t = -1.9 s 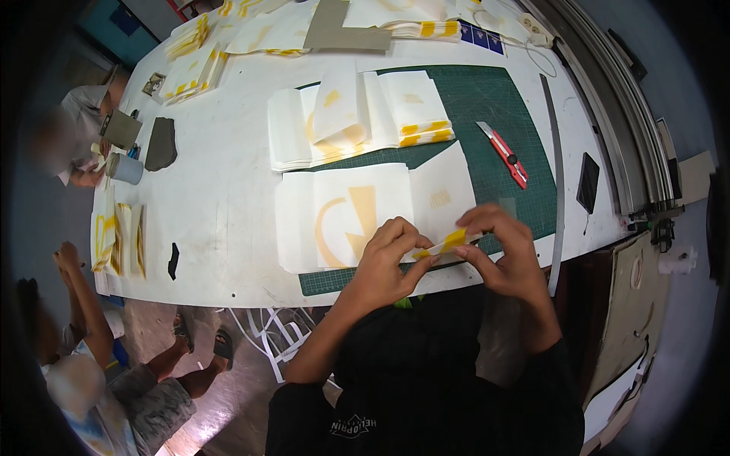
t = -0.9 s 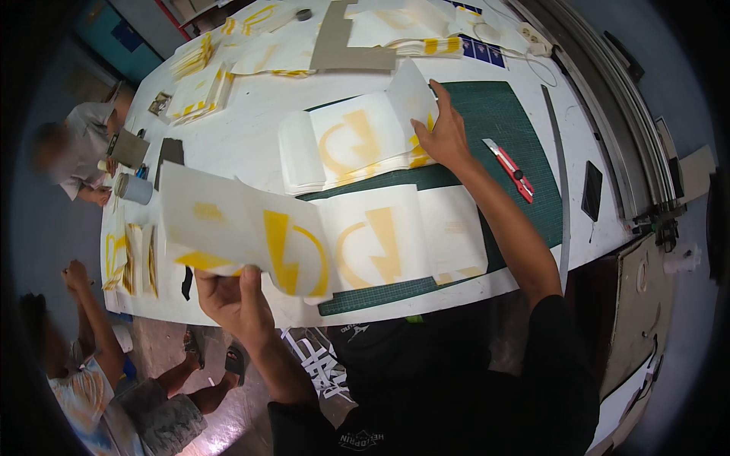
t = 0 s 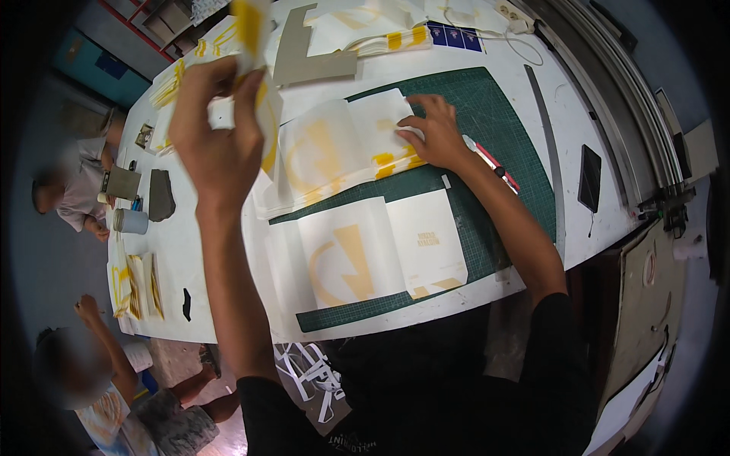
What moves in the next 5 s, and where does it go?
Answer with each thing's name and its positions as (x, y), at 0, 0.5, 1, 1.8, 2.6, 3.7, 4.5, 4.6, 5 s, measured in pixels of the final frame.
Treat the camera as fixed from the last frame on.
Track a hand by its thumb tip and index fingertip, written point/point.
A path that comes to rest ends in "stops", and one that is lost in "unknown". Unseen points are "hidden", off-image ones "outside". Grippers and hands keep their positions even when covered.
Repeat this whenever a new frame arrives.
white paper bag sheet with yellow print: (260, 97) (341, 136) (336, 154) (340, 160) stops
red utility knife: (494, 165) (494, 165) (478, 156) (445, 149) stops
left hand: (254, 78)/(240, 71) (392, 153)/(392, 147) (390, 178)/(389, 170) (404, 297)/(408, 282) (401, 308)/(397, 296) (413, 305)/(413, 293) (415, 295)/(417, 283) (415, 292)/(415, 284) (413, 288)/(413, 282)
right hand: (401, 141)/(402, 126) (407, 179)/(404, 167) (475, 166)/(482, 152) (446, 293)/(441, 282) (464, 281)/(462, 265) (448, 290)/(445, 277) (453, 286)/(446, 278) (451, 286)/(445, 278) (446, 283)/(446, 277)

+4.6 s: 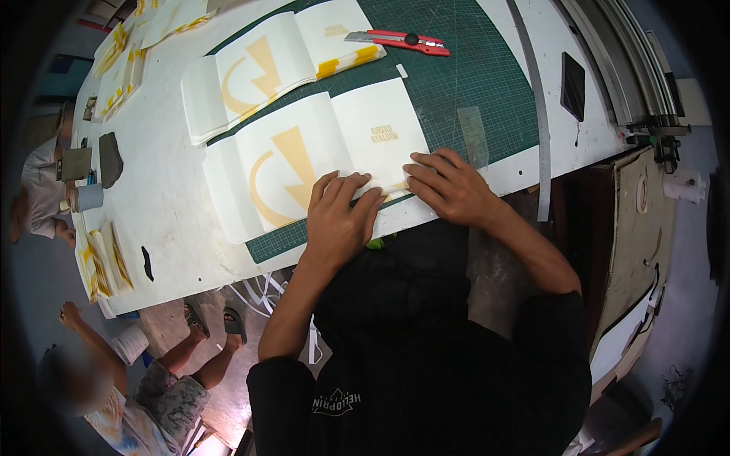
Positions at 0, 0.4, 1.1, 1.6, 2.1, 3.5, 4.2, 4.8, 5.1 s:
short clear plastic ruler: (472, 135) (472, 135) (472, 135) (472, 135) (472, 135) (472, 135) (472, 135) (474, 146) (470, 156)
left hand: (377, 201)/(375, 190) (375, 196)/(373, 188) (397, 215)/(378, 182) (387, 213)/(376, 181) (381, 212)/(373, 181) (380, 208)/(372, 181) (383, 181)/(363, 176) (390, 180)/(356, 156) (389, 180)/(354, 149)
right hand: (421, 192)/(412, 181) (414, 188)/(412, 180) (409, 172)/(413, 167) (388, 226)/(393, 194) (385, 228)/(395, 194) (393, 223)/(402, 190) (397, 212)/(406, 183) (470, 135)/(488, 137) (470, 146)/(485, 147)

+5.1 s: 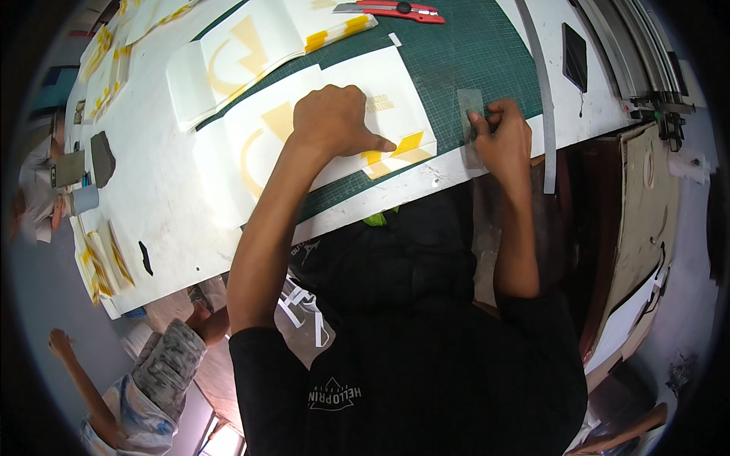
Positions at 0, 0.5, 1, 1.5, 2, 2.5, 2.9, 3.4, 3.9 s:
white paper bag sheet with yellow print: (309, 135) (310, 134) (312, 135) (312, 135) (314, 134) (313, 132) (312, 133) (313, 137) (176, 114)
short clear plastic ruler: (472, 125) (476, 128) (479, 148) (388, 198) (384, 200) (388, 199) (458, 165) (483, 89) (489, 92)
left hand: (387, 152)/(349, 121) (387, 148)/(351, 121) (384, 145)/(353, 124) (383, 146)/(353, 123) (383, 147)/(351, 123) (384, 152)/(351, 126) (381, 149)/(350, 126) (400, 161)/(385, 147) (128, 122)/(130, 118)
right hand: (471, 115)/(487, 116) (466, 126)/(490, 124) (475, 141)/(497, 137) (389, 179)/(399, 154) (384, 181)/(394, 161) (385, 182)/(395, 160) (453, 149)/(463, 133) (484, 76)/(501, 69) (406, 36)/(420, 9)

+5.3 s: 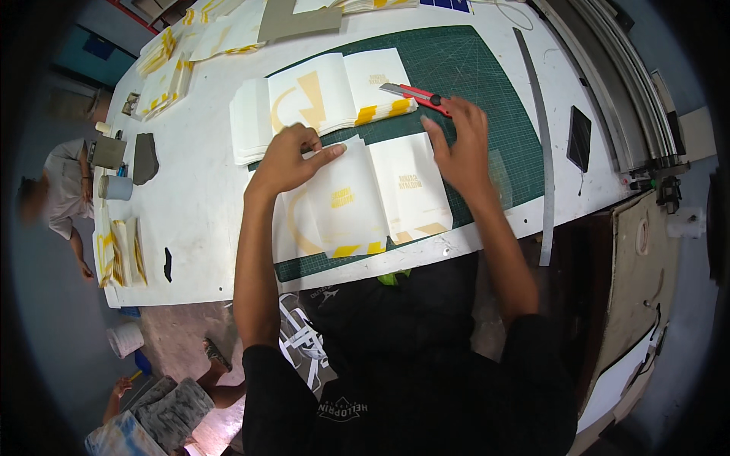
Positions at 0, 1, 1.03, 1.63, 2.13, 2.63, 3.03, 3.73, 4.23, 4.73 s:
left hand: (341, 151)/(318, 152) (382, 236)/(389, 216) (379, 240)/(386, 220) (368, 238)/(376, 223) (367, 237)/(375, 223) (369, 237)/(374, 222) (395, 245)/(398, 226) (395, 235)/(396, 227) (393, 234)/(396, 223) (419, 255)/(408, 223)
right hand: (430, 125)/(447, 103) (447, 240)/(437, 222) (446, 240)/(436, 223) (436, 233)/(430, 223) (439, 232)/(431, 226) (440, 232)/(434, 227) (434, 236)/(433, 226) (432, 233)/(430, 221) (430, 227)/(432, 221) (428, 214)/(433, 211)

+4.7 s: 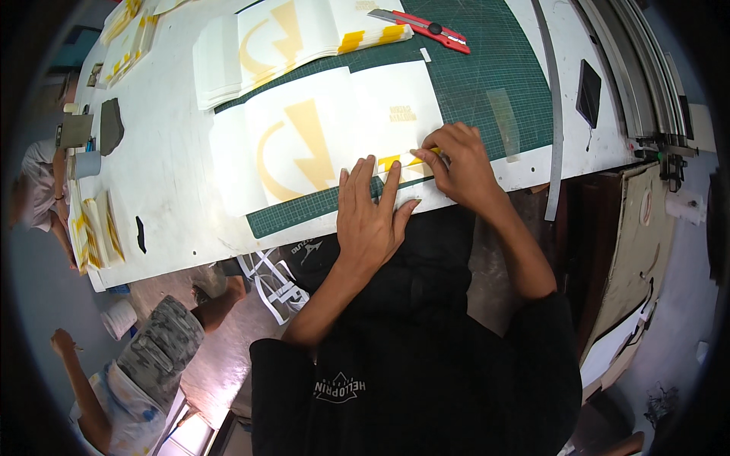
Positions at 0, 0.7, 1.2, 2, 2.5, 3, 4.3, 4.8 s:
short clear plastic ruler: (504, 122) (504, 122) (504, 122) (504, 122) (504, 122) (504, 122) (397, 208) (471, 191)
left hand: (412, 201)/(399, 165) (404, 197)/(392, 165) (394, 197)/(391, 165) (392, 197)/(391, 166) (402, 159)/(380, 155) (406, 156)/(372, 144) (410, 158)/(375, 123) (411, 156)/(376, 128)
right hand: (422, 154)/(428, 151) (424, 161)/(431, 145) (398, 204)/(412, 175) (402, 201)/(416, 170) (402, 196)/(412, 166) (451, 170)/(466, 149) (397, 183)/(408, 170) (470, 159)/(481, 151)

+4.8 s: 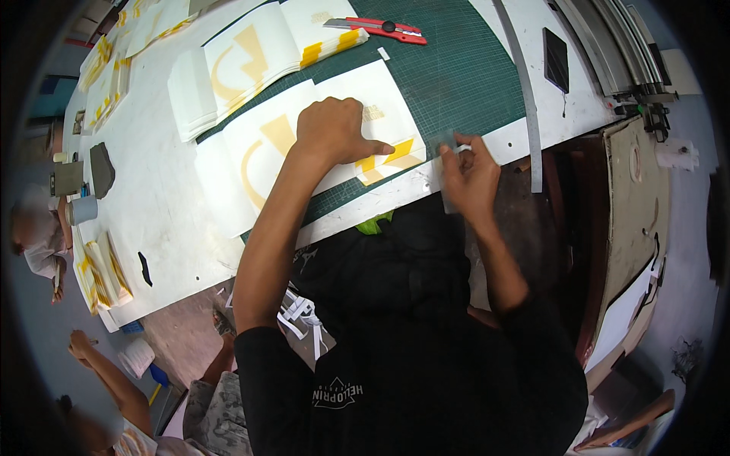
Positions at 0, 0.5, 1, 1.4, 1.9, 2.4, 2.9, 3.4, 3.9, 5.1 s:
white paper bag sheet with yellow print: (306, 146) (304, 148) (148, 147) (241, 34) (265, 52) stops
short clear plastic ruler: (449, 177) (458, 151) (467, 125) (473, 104) stops
left hand: (387, 153)/(350, 133) (389, 173)/(374, 160) (85, 123)/(82, 128) (292, 9)/(288, 3) (309, 40)/(309, 30) (345, 188)/(350, 164) (348, 192)/(346, 168) (368, 185)/(357, 166) (361, 184)/(357, 162) (381, 196)/(367, 164)
right hand: (445, 146)/(455, 137) (437, 75)/(449, 57) (394, 43)/(391, 25) (394, 43)/(392, 26) (407, 33)/(404, 21) (401, 172)/(391, 159) (410, 171)/(396, 161) (407, 173)/(397, 159) (397, 163)/(397, 155) (382, 207)/(389, 170)

